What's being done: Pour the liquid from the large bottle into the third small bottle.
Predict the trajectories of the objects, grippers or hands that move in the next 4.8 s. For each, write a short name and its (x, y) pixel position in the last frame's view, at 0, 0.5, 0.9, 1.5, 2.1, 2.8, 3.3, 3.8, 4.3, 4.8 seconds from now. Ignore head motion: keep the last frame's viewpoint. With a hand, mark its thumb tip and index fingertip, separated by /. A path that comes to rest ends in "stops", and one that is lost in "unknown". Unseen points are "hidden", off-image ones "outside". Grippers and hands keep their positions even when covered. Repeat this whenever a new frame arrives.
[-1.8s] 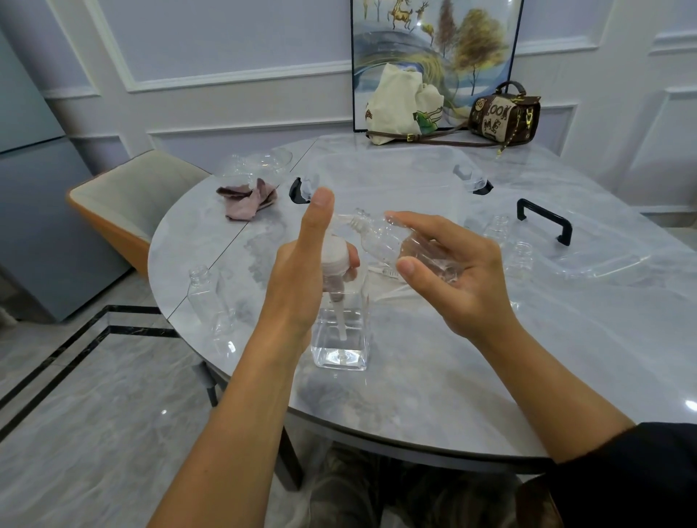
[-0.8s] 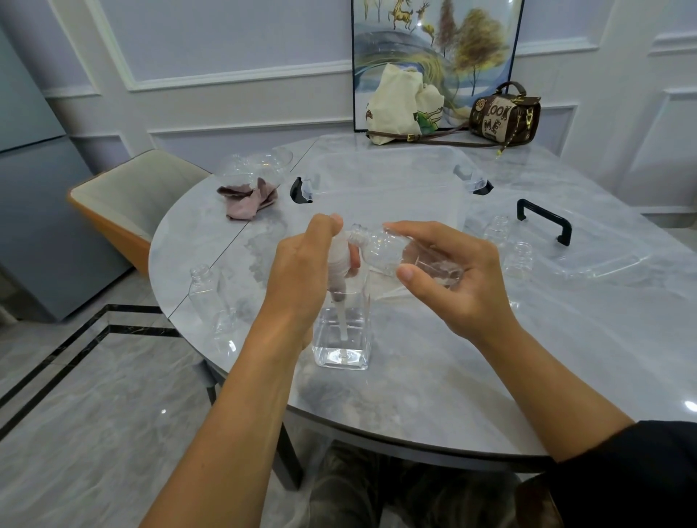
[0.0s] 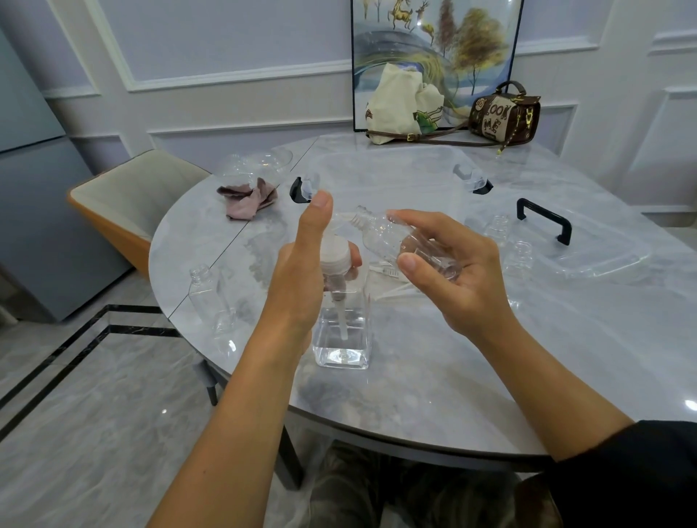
small clear bottle: (407, 245) (409, 256) (408, 245) (410, 246) (410, 254) (408, 248) (408, 248) (410, 259) (414, 252) (412, 253)
left hand: (321, 193)/(361, 265) (334, 218)/(359, 259) (329, 191)/(362, 262) (329, 195)/(361, 264) (331, 217)/(355, 268) (347, 162)/(368, 200) (400, 313)/(379, 226) (381, 303)/(368, 241) (399, 295)/(382, 223) (375, 322)/(377, 200)
right hand: (401, 247)/(393, 214) (398, 258)/(390, 232) (403, 246)/(394, 217) (400, 248)/(396, 214) (400, 257)/(391, 228) (398, 252)/(393, 218) (397, 253)/(394, 217) (395, 261)/(392, 227) (397, 255)/(404, 224) (396, 255)/(402, 225)

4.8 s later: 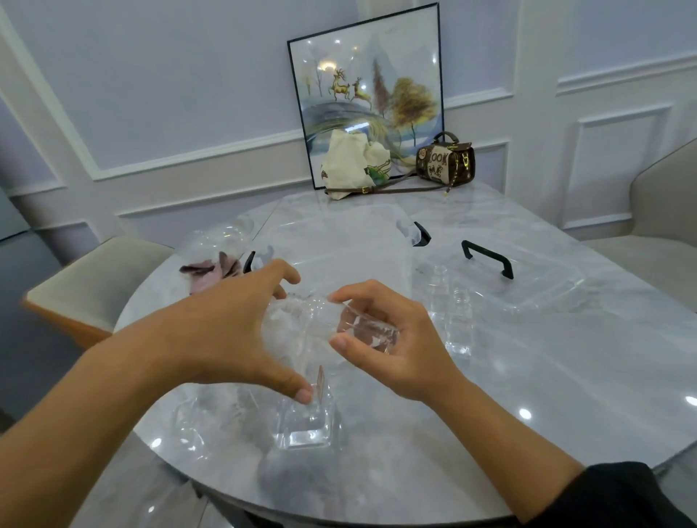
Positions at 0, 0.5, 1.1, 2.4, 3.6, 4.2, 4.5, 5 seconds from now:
left hand: (315, 407)/(313, 278) (326, 385)/(309, 331) (321, 388)/(298, 332) (325, 386)/(298, 327) (322, 378)/(295, 334) (331, 384)/(301, 320) (332, 385)/(305, 317) (335, 362)/(309, 322)
right hand: (334, 330)/(337, 300) (336, 341)/(338, 311) (338, 326)/(336, 297) (339, 328)/(333, 303) (344, 330)/(334, 310) stops

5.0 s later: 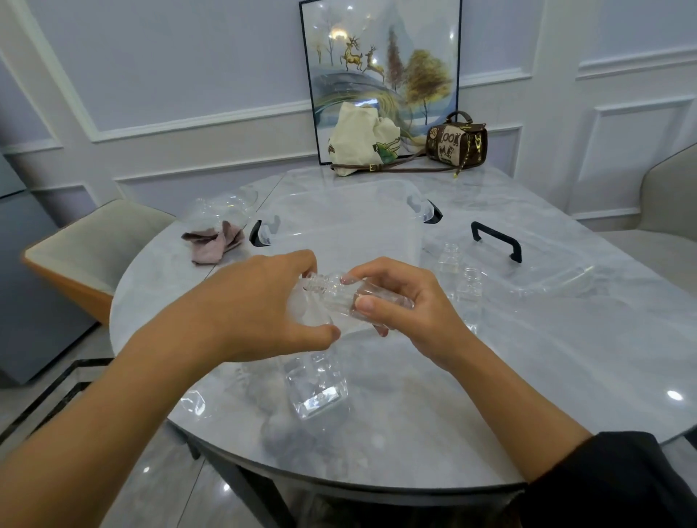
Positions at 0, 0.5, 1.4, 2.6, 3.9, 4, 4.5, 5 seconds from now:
left hand: (344, 330)/(318, 290) (345, 346)/(303, 295) (335, 338)/(306, 296) (338, 334)/(291, 303) (332, 344)/(324, 276) (332, 346)/(322, 289) (334, 344)/(324, 270) (337, 339)/(320, 256)
right hand: (359, 299)/(348, 282) (382, 288)/(343, 281) (376, 301)/(346, 290) (376, 300)/(349, 288) stops

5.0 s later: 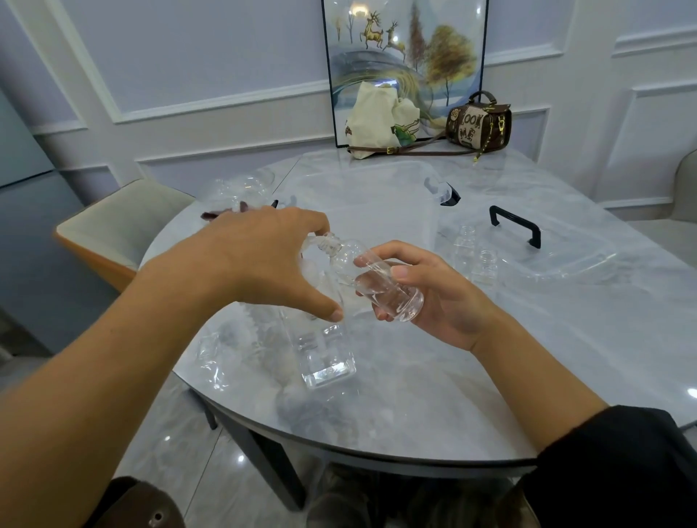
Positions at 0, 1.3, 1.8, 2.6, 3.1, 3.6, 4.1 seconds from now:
left hand: (350, 314)/(335, 234) (353, 317)/(324, 269) (349, 312)/(325, 279) (348, 324)/(338, 260) (349, 321)/(338, 261) (343, 320)/(336, 264) (348, 321)/(340, 250)
right hand: (388, 274)/(360, 265) (387, 278)/(360, 268) (390, 277)/(366, 268) (385, 274)/(360, 267) (391, 263)/(366, 263) (392, 263)/(367, 267) (392, 255)/(364, 265)

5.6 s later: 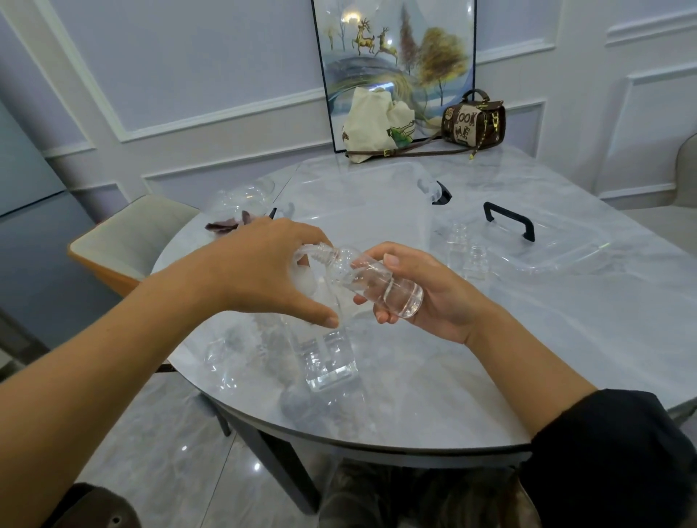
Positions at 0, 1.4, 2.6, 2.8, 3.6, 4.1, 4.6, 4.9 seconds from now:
left hand: (343, 324)/(337, 251) (344, 326)/(348, 258) (344, 325)/(349, 244) (343, 328)/(346, 245) (343, 313)/(337, 258) (349, 318)/(340, 254) (349, 319)/(338, 251) (345, 313)/(341, 262)
right hand: (376, 260)/(355, 268) (378, 262)/(354, 272) (375, 271)/(352, 278) stops

